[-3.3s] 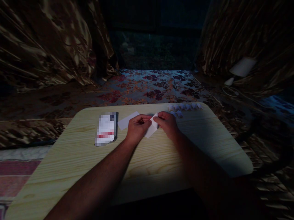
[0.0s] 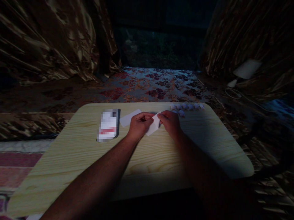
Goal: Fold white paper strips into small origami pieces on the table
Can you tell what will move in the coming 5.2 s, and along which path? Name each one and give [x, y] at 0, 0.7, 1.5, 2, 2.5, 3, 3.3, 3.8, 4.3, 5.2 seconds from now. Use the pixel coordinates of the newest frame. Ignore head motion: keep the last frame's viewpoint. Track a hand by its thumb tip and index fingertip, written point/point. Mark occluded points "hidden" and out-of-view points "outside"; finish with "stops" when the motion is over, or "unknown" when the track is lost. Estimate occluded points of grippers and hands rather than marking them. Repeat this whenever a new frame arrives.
white paper being folded: [154, 124] [152, 123] [150, 121] [149, 121] [149, 120] [150, 121] [150, 121] [151, 124] [152, 125] [154, 126]
left hand: [155, 120]/[154, 116] [152, 119]/[151, 115] [149, 117]/[148, 113] [148, 116]/[147, 112] [148, 116]/[147, 111] [149, 116]/[148, 112] [150, 116]/[148, 112] [152, 118]/[151, 114] [153, 119]/[152, 116] [155, 121]/[155, 117]
right hand: [158, 114]/[159, 119] [155, 117]/[157, 123] [154, 120]/[156, 125] [155, 122]/[156, 126] [156, 120]/[157, 123] [156, 121]/[156, 124] [155, 121]/[156, 125] [156, 120]/[158, 125] [158, 118]/[159, 123] [161, 116]/[160, 118]

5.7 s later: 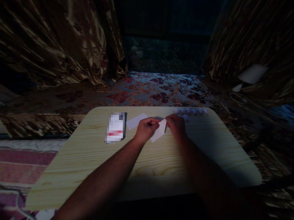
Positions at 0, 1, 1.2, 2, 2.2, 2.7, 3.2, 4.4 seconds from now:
left hand: [161, 125]/[160, 122] [157, 123]/[156, 120] [157, 123]/[155, 121] [157, 123]/[155, 121] [158, 123]/[154, 121] [160, 124]/[158, 123] stops
right hand: [167, 118]/[167, 122] [160, 123]/[158, 121] [162, 124]/[158, 122] [160, 125]/[158, 125] [160, 125]/[158, 123] [160, 123]/[160, 124] stops

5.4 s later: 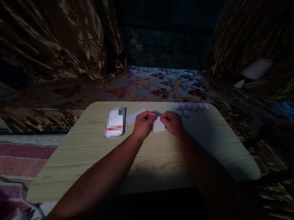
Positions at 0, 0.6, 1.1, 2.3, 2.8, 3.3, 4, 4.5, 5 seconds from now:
left hand: [157, 116]/[156, 117] [157, 116]/[156, 117] [158, 117]/[155, 119] [158, 119]/[155, 122] [157, 115]/[155, 118] [158, 119]/[157, 120] [158, 119]/[157, 120] [159, 119]/[157, 121] [160, 120]/[158, 123]

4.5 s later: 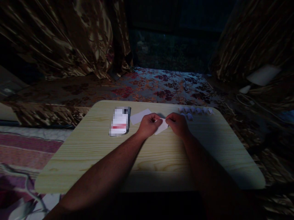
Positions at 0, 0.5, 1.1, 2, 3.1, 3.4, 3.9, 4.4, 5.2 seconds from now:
white paper being folded: [162, 126] [162, 127] [162, 127] [161, 124] [159, 121] [159, 120] [160, 120] [161, 122] [158, 116]
left hand: [163, 120]/[161, 122] [164, 121]/[162, 124] [166, 125]/[162, 127] [165, 122]/[161, 124] [162, 119]/[159, 121] [162, 118]/[158, 120] [162, 119]/[158, 120] [160, 117]/[159, 112] [156, 115]/[150, 111]

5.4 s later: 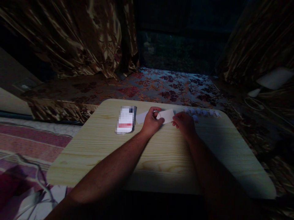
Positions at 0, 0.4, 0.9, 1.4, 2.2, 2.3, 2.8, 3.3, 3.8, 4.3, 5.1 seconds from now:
white paper being folded: [166, 116] [167, 119] [167, 118] [165, 120] [169, 119] stops
left hand: [165, 120]/[161, 111] [165, 117]/[164, 117] [166, 116]/[164, 114] [167, 118]/[165, 115] [171, 123]/[171, 115] [172, 124]/[172, 115] [172, 122]/[170, 116] [172, 122]/[170, 118] [170, 121]/[168, 116] stops

